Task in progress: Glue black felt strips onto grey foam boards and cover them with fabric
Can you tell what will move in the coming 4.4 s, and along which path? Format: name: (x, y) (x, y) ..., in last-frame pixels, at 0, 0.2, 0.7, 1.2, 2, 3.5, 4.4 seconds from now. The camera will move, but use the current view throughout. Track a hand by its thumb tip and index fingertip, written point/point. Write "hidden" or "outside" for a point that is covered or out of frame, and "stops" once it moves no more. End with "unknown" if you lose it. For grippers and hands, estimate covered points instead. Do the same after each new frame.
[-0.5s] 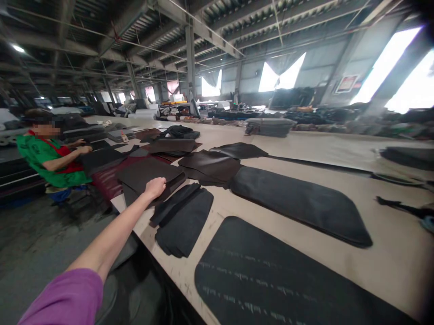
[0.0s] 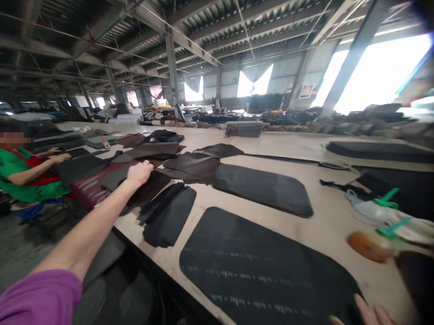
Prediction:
black felt panel: (129, 176) (151, 167) (255, 258) (265, 277) (260, 278) (256, 277) (256, 277)
amber glue bottle with green nozzle: (372, 245) (372, 245) (372, 245) (372, 245) (372, 245) (276, 239) (207, 248)
left hand: (156, 170)/(153, 167) (153, 147)/(149, 145) (206, 201)/(203, 200) (207, 225)/(200, 227) (203, 230)/(194, 231) (268, 321)/(265, 273) (259, 311)/(256, 273)

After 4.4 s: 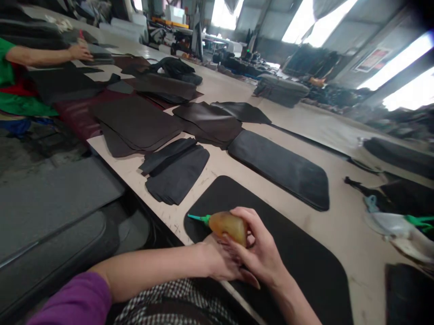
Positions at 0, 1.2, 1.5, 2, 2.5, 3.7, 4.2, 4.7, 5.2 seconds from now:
amber glue bottle with green nozzle: (227, 227) (356, 258) outside outside outside (248, 269) (234, 253) (314, 272) (401, 294)
left hand: (262, 287)/(264, 253) (262, 286)/(268, 254) (259, 283)/(271, 256) (255, 279)/(268, 256) (253, 277)/(266, 254) (231, 211)/(232, 215) (230, 211)/(232, 216) (220, 170)/(219, 165) (199, 192)/(201, 186)
right hand: (229, 235)/(232, 215) (343, 258)/(352, 242) outside outside outside (250, 266)/(252, 252) (228, 251)/(237, 233) unknown

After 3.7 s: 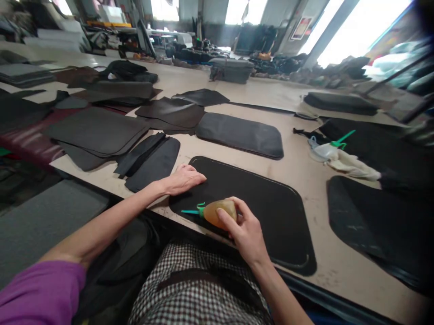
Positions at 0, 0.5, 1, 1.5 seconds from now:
amber glue bottle with green nozzle: (220, 213) (205, 205) (263, 197) (316, 189)
left hand: (202, 179)/(207, 184) (202, 180)/(207, 184) (184, 149)/(184, 147) (170, 172)/(172, 168)
right hand: (220, 210)/(224, 203) (201, 206)/(207, 192) unknown

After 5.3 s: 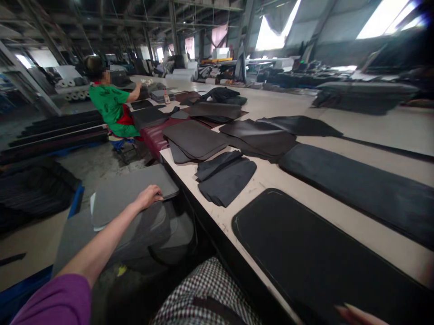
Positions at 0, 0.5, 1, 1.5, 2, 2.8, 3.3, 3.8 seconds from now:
grey foam board: (130, 192) (129, 191) (134, 144) (232, 213) (239, 221) (398, 320) (352, 281) (347, 288)
left hand: (164, 198)/(162, 196) (155, 183)/(154, 181) (134, 139)/(139, 140) (229, 227)/(236, 227) (187, 186)/(185, 186) (282, 212)/(274, 200) (265, 205)/(261, 188) (268, 212)/(262, 195)

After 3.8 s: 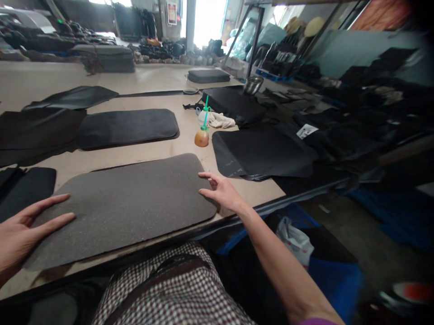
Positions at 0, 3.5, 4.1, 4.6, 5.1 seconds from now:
grey foam board: (129, 206) (151, 203) (141, 198) stops
left hand: (72, 210)/(65, 198) (80, 172)/(81, 170) (131, 221)/(129, 189) (122, 206)/(117, 183) (117, 203)/(116, 185)

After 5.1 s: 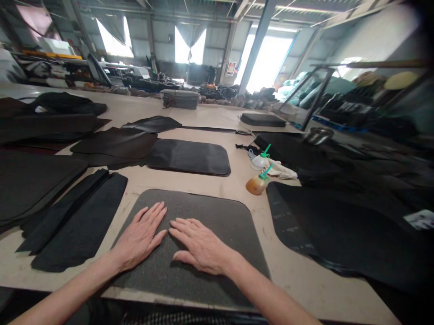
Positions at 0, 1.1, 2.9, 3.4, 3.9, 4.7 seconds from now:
amber glue bottle with green nozzle: (256, 185) (256, 185) (256, 185) (261, 180) (162, 217) (128, 244)
left hand: (165, 232)/(168, 211) (161, 234)/(169, 212) (165, 235)/(172, 211) (167, 235)/(170, 211) (178, 267)/(176, 229) (176, 261)/(177, 234)
right hand: (174, 258)/(169, 232) (228, 228)/(229, 207) (255, 196)/(269, 192) (259, 180)/(264, 173) (159, 221)/(166, 200) (128, 252)/(125, 231)

